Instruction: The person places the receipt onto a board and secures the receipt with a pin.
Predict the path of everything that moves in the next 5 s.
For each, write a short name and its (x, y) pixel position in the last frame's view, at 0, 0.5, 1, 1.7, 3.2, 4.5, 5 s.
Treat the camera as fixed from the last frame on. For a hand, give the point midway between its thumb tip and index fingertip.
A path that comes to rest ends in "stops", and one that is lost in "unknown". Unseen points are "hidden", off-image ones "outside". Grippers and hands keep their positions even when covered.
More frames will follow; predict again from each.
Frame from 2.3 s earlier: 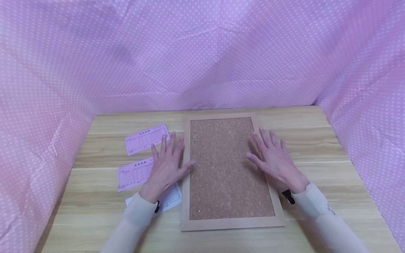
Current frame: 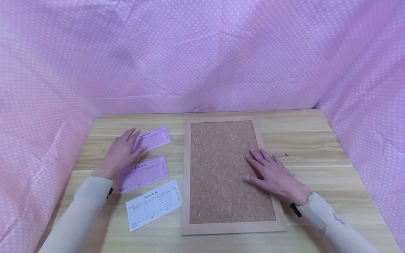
pink paper receipt: (149, 141) (149, 141) (148, 141) (148, 142) (154, 140) (179, 142) (187, 144)
left hand: (140, 140) (134, 141) (132, 144) (131, 145) (137, 141) (163, 144) (171, 146)

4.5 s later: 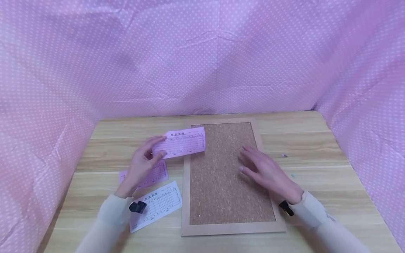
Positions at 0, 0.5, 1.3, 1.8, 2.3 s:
pink paper receipt: (179, 143) (186, 145) (200, 148) (206, 149) (211, 150)
left hand: (163, 146) (171, 148) (185, 151) (189, 151) (188, 145)
right hand: (240, 160) (232, 151) (224, 144) (226, 146) (232, 147)

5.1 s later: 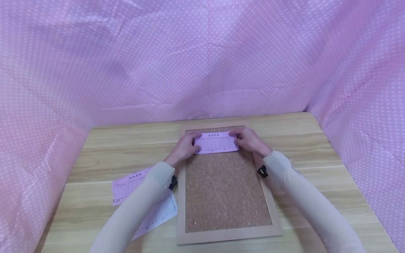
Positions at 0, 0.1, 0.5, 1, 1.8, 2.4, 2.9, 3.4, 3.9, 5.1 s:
right hand: (231, 137) (232, 137) (231, 138) (231, 140) (256, 128) (285, 134) (288, 146) (282, 152) (281, 155) (283, 158)

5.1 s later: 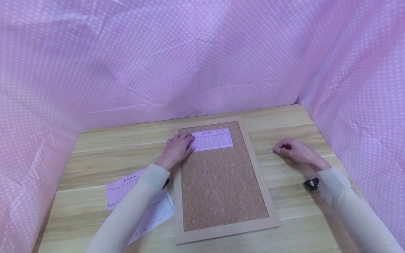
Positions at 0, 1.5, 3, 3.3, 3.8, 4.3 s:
dark purple push pin: (274, 151) (258, 138) (223, 128) (217, 129) (210, 130) (207, 131)
right hand: (277, 152) (259, 137) (222, 127) (216, 128) (209, 129) (207, 131)

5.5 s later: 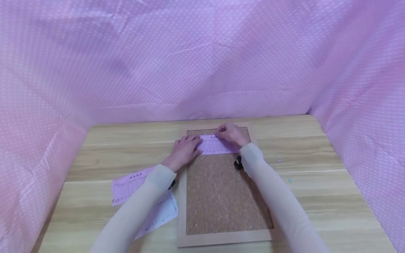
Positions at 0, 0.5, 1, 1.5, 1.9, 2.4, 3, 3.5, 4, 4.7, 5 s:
left hand: (200, 145) (200, 146) (200, 146) (200, 145) (200, 146) (200, 146) (200, 146) (201, 147) (199, 152) (174, 163) (159, 168)
right hand: (215, 135) (215, 135) (215, 136) (216, 136) (216, 134) (221, 131) (230, 134) (235, 144) (242, 154) (250, 170) (249, 175)

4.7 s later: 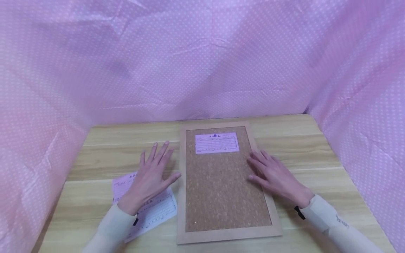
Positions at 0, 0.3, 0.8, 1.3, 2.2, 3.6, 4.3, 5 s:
pink paper receipt: (127, 186) (127, 186) (127, 186) (127, 186) (134, 186) (152, 165) (191, 159) (213, 159)
left hand: (174, 163) (159, 168) (134, 174) (124, 181) (122, 189) (137, 168) (175, 159) (198, 161)

